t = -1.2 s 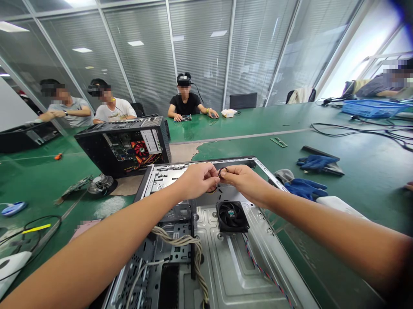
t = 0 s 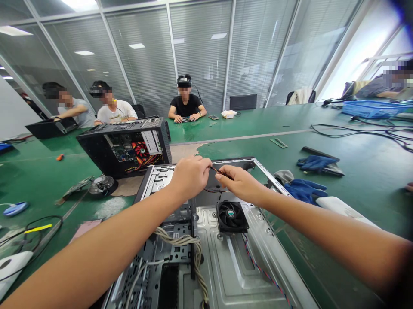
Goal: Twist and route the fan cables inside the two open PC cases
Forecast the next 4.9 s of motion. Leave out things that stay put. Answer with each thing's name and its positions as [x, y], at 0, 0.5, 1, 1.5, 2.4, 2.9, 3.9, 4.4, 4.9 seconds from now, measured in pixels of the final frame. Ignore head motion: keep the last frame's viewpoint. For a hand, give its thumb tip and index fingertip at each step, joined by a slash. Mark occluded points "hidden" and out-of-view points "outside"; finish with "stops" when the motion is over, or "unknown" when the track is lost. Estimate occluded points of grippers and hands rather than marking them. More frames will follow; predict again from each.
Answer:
thin dark fan cable: [215, 171] [214, 175] [214, 174] [215, 172] [211, 167] [214, 171] [217, 181] [216, 181] [207, 201]
left hand: [208, 168]/[210, 169] [212, 172]/[206, 178] [210, 172]/[211, 175] [208, 169]/[210, 173] [201, 165]/[202, 167] [205, 167]/[206, 168] [210, 180]/[207, 184] [213, 181]/[212, 182] [212, 176]/[209, 176]
right hand: [216, 178]/[220, 182] [216, 178]/[218, 181] [215, 184]/[216, 186] [219, 183]/[220, 179] [221, 179]/[219, 172] [220, 184]/[222, 180] [224, 189]/[223, 185] [217, 185]/[212, 183] [214, 181]/[213, 184]

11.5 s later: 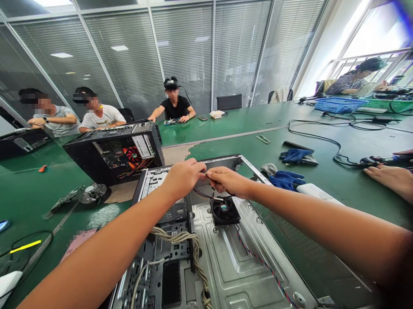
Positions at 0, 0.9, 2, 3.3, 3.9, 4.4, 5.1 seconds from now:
right hand: [205, 174]/[211, 183] [205, 178]/[206, 186] [205, 175]/[212, 180] [204, 179]/[207, 185] [204, 180]/[207, 187] stops

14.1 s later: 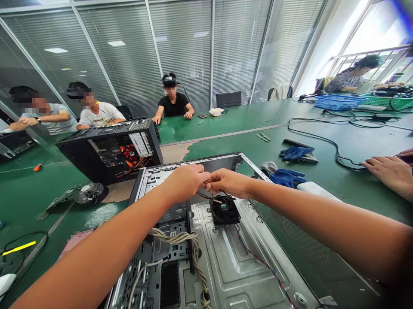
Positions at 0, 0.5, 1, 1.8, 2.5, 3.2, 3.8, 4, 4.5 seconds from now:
left hand: [203, 182]/[202, 184] [202, 175]/[201, 177] stops
right hand: [205, 190]/[205, 190] [205, 182]/[208, 183] [205, 179]/[208, 182] [205, 179]/[209, 183] stops

